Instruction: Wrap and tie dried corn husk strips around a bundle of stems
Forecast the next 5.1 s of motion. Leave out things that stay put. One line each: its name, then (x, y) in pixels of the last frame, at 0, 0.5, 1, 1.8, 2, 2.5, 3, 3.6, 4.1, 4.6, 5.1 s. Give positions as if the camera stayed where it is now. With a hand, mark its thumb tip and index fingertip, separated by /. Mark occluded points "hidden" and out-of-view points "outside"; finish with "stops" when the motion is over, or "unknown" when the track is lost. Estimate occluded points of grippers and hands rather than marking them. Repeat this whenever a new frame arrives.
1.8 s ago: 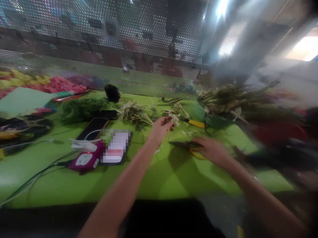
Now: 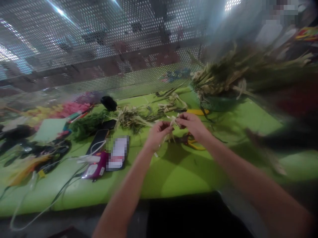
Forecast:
small husk-tied stem bundle: (172, 124) (173, 127) (173, 126) (169, 125) (168, 125) (169, 123) (168, 122) (156, 118) (145, 115) (139, 118) hidden
left hand: (160, 128)/(157, 126) (161, 132)/(158, 131) (161, 134)/(157, 131) (154, 125)/(153, 123) (154, 125)/(151, 127) (151, 124)/(151, 126) (156, 126)/(155, 129) (144, 119)/(143, 121) (128, 108)/(126, 110) (106, 103)/(102, 97) (130, 118)/(131, 118)
right hand: (161, 121)/(165, 123) (160, 124)/(163, 127) (161, 123)/(165, 126) (157, 131)/(158, 132) (157, 131)/(157, 131) (158, 130)/(158, 130) (157, 130)/(157, 130) (157, 137)/(158, 137) (158, 140)/(156, 141) (156, 140)/(156, 141) (157, 136)/(156, 137)

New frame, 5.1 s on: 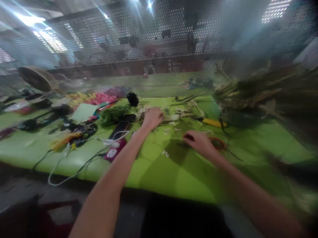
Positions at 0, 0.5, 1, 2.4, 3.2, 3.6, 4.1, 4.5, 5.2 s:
short pale corn husk piece: (171, 118) (201, 123) (194, 127) (173, 124) hidden hidden hidden (163, 129) (163, 129)
long dried corn husk leaf: hidden hidden hidden hidden hidden (277, 59) (239, 63) (187, 110) (192, 109)
left hand: (149, 118)/(149, 118) (178, 130)/(178, 131) (176, 133)/(171, 134) (160, 122)/(159, 122) (158, 123)/(158, 117) (159, 123)/(159, 117) (160, 120)/(159, 114) (166, 122)/(170, 122) (159, 120)/(158, 123)
right hand: (171, 140)/(170, 141) (186, 122)/(185, 124) (181, 126)/(181, 128) (181, 128)/(178, 126) (226, 83)/(222, 84) (227, 68)/(229, 76) (227, 54)/(225, 57) (173, 105)/(170, 107) (173, 120)/(178, 122)

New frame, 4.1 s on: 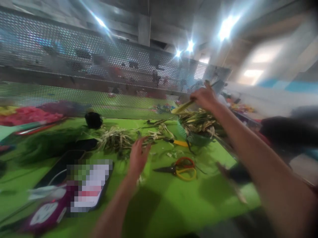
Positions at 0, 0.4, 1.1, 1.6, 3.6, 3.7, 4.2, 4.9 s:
long dried corn husk leaf: (186, 105) (161, 135) (163, 133) (173, 135) (156, 138) (157, 137) (172, 137) (168, 140)
left hand: (135, 145)/(134, 138) (142, 146)/(145, 146) (134, 145)/(133, 148) (120, 141)/(119, 144) (119, 142)/(118, 142) (110, 141)/(109, 142) (86, 143)/(84, 141) (144, 141)/(138, 137)
right hand: (180, 99)/(179, 100) (150, 130)/(146, 132) (149, 144)/(152, 146) (161, 145)/(162, 146) (166, 146)/(165, 145) (167, 145)/(166, 144) (166, 144)/(167, 144) (158, 149)/(161, 151)

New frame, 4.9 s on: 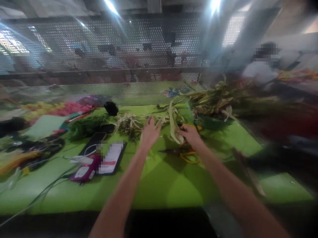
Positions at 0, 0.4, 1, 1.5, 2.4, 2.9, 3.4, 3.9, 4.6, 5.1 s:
long dried corn husk leaf: (173, 123) (164, 120) (180, 123) (170, 120) (174, 121) (171, 119) (122, 121) (76, 129) (170, 118) (171, 119)
left hand: (148, 125)/(144, 120) (154, 134)/(155, 134) (155, 136)/(154, 137) (156, 136)/(157, 136) (157, 137)/(157, 138) (155, 132)/(155, 136) (90, 124)/(90, 128) (82, 127)/(84, 128) (155, 133)/(154, 134) (157, 135)/(155, 137)
right hand: (162, 132)/(166, 134) (157, 137)/(159, 135) (161, 132)/(161, 135) (157, 136)/(161, 137) (163, 138)/(162, 138) (159, 135)/(161, 134) (169, 128)/(172, 128) (180, 123)/(183, 124) (156, 135)/(160, 133) (160, 137)/(160, 137)

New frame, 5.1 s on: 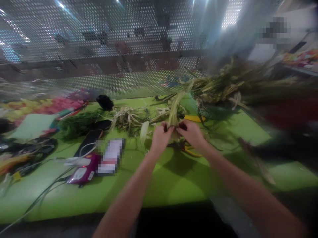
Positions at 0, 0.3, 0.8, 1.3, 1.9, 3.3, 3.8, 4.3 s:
long dried corn husk leaf: (175, 109) (176, 110) (122, 112) (143, 111) (167, 109) (186, 126) (99, 113) (132, 104)
left hand: (160, 127)/(158, 130) (160, 128)/(158, 131) (93, 112)/(90, 116) unknown
right hand: (163, 129)/(163, 129) (164, 131)/(164, 131) (174, 120)/(177, 121) (170, 120)/(173, 120) (161, 131)/(163, 130) unknown

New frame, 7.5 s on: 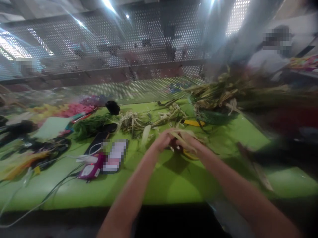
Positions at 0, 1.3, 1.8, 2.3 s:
long dried corn husk leaf: (182, 137) (171, 135) (166, 111) (163, 115)
left hand: (166, 135)/(167, 135) (169, 142)/(167, 139) (157, 122)/(157, 131) (157, 125)/(162, 128)
right hand: (157, 142)/(158, 141) (158, 135)/(159, 134) (172, 118)/(175, 115) (155, 134)/(157, 137)

